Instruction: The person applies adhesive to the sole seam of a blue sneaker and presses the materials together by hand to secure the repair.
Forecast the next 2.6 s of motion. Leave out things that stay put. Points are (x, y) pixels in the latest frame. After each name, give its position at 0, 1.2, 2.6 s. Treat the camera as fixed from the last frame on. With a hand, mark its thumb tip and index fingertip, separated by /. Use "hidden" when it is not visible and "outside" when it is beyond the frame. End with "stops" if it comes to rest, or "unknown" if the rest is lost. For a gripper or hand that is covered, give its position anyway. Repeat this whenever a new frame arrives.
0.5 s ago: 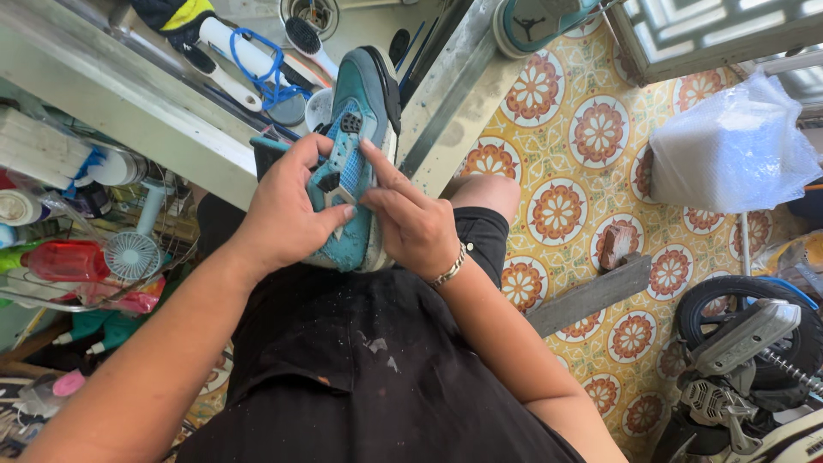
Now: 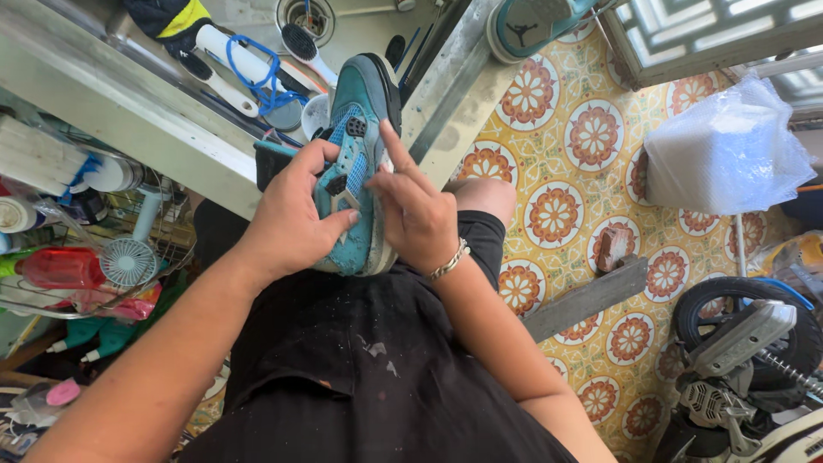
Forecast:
left hand: (359, 216)/(352, 166) (359, 218)/(348, 164) (371, 237)/(334, 162)

